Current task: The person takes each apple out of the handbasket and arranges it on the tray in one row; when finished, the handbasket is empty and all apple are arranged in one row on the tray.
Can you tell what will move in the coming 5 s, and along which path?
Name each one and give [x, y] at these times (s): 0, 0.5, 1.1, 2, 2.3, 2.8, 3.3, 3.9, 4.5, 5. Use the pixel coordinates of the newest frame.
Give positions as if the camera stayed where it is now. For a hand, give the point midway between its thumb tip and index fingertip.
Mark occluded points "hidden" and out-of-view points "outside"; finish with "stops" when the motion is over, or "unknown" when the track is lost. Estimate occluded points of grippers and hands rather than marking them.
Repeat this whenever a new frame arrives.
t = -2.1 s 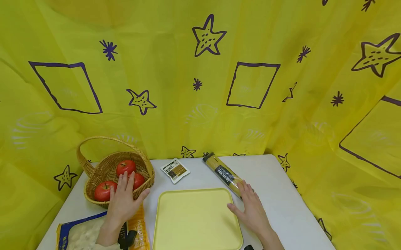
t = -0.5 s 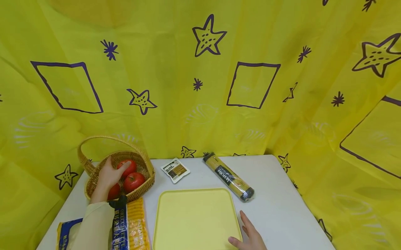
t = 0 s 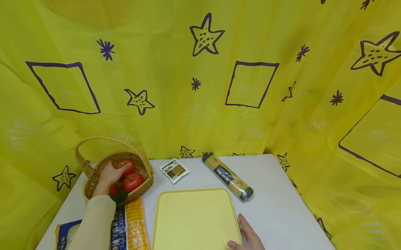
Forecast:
red apple: [126, 169] [126, 168] [126, 167] [123, 163] [119, 161] [118, 162] [122, 168] [139, 182] [175, 193] [198, 202]
left hand: [121, 162] [124, 164] [129, 170] [126, 163] [123, 161] [120, 160] [123, 165] [142, 179] [178, 190] [201, 201]

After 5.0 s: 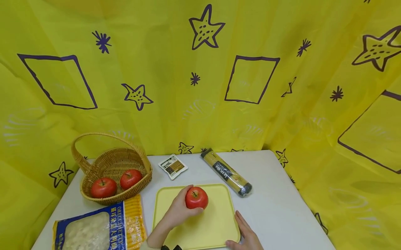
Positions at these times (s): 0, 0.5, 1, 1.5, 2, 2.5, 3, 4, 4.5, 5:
red apple: [197, 199] [212, 203] [219, 206] stops
left hand: [200, 197] [216, 202] [223, 205] [226, 207] [225, 206] [208, 191] [182, 179] [119, 166] [123, 160] [132, 165]

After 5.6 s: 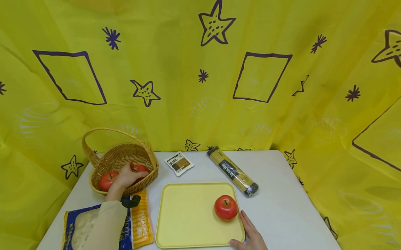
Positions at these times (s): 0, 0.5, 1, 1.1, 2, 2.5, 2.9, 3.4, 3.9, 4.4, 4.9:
red apple: [138, 174] [139, 173] [138, 171] [137, 171] [135, 170] [155, 185] [174, 197] [189, 203] [197, 206] [201, 207] [203, 207]
left hand: [141, 167] [142, 171] [140, 169] [139, 168] [139, 165] [161, 182] [182, 194] [197, 202] [204, 203] [209, 205] [210, 205]

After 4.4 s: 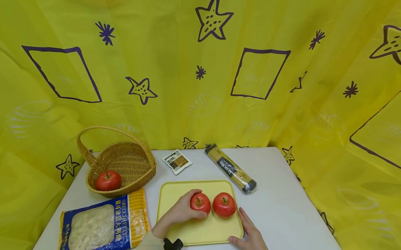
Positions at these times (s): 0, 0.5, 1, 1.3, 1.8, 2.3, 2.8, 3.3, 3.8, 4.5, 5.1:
red apple: [108, 181] [108, 181] [108, 181] [108, 181] [108, 181] [108, 181] [108, 181] [110, 180] [111, 180] [111, 179] [111, 172]
left hand: [207, 203] [209, 203] [203, 198] [194, 189] [161, 173] [130, 163] [115, 162] [118, 167] [116, 173] [114, 183] [115, 169]

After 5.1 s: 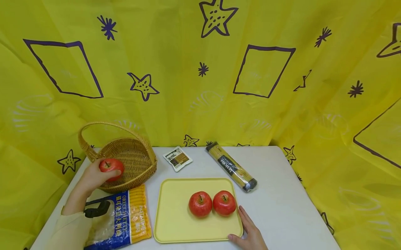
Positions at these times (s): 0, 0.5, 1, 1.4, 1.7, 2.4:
red apple: [112, 169] [121, 172] [137, 178] [149, 183] [157, 188] [171, 199]
left hand: [115, 166] [126, 168] [141, 174] [156, 180] [164, 185] [177, 197]

